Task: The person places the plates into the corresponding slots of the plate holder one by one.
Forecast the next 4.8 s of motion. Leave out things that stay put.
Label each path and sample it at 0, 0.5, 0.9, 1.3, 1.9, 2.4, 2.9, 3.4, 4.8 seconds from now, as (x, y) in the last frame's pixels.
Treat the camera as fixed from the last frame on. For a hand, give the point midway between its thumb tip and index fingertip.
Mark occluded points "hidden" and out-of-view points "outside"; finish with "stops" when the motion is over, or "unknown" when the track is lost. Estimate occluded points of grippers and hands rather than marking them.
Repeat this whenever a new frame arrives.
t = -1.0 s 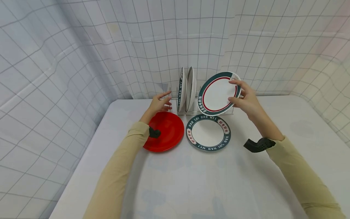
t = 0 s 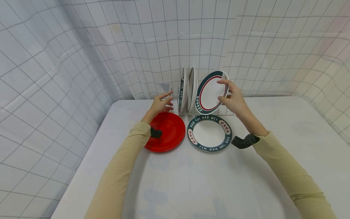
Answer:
white plate with teal rim and red ring: (212, 92) (209, 91) (205, 92) (204, 92) (201, 94) stops
right hand: (213, 89) (208, 86) (203, 87) (202, 86) (197, 87) (196, 84) (195, 84) (195, 84) (212, 103)

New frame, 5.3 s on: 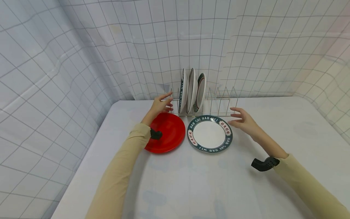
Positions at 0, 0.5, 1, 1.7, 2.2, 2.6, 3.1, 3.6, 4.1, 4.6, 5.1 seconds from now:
white plate with teal lettered rim: (209, 134) (209, 134) (210, 134) (211, 135) (211, 135) (212, 135) (214, 133) (220, 130) (228, 124) (231, 116) (230, 106)
right hand: (224, 115) (224, 126) (217, 129) (216, 131) (215, 130) (218, 126) (219, 127) (225, 124) (234, 118) (239, 111) (237, 102)

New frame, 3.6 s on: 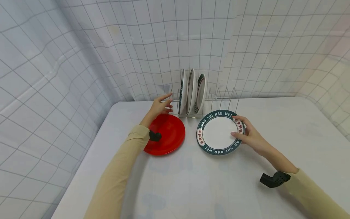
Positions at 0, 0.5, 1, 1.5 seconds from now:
white plate with teal lettered rim: (220, 132) (228, 126) (232, 118) (231, 107)
right hand: (226, 125) (235, 119) (240, 113) (238, 104)

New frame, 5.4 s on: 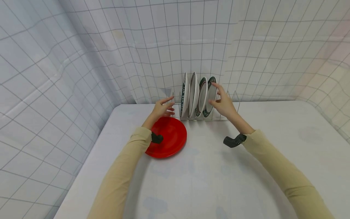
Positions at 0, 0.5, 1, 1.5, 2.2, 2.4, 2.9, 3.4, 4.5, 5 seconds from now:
red plate: (166, 137) (166, 137) (166, 137) (166, 137) (166, 137) (166, 137) (166, 137) (167, 138) (176, 144) (183, 141)
right hand: (205, 91) (208, 95) (211, 108) (206, 120) (186, 128) (182, 129) (175, 130) (175, 132) (185, 136) (191, 133)

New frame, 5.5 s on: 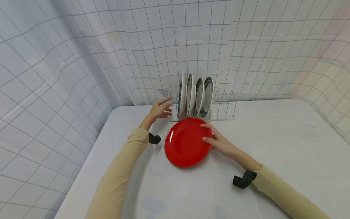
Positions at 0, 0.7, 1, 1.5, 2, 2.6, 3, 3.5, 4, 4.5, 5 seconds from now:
red plate: (189, 142) (207, 144) (217, 141) (232, 133) (241, 117) (240, 103) (235, 99) (231, 95) (225, 92) (221, 94) (219, 96)
right hand: (196, 132) (215, 134) (226, 132) (243, 127) (250, 111) (248, 97) (241, 93) (234, 90) (224, 86) (216, 87) (213, 87)

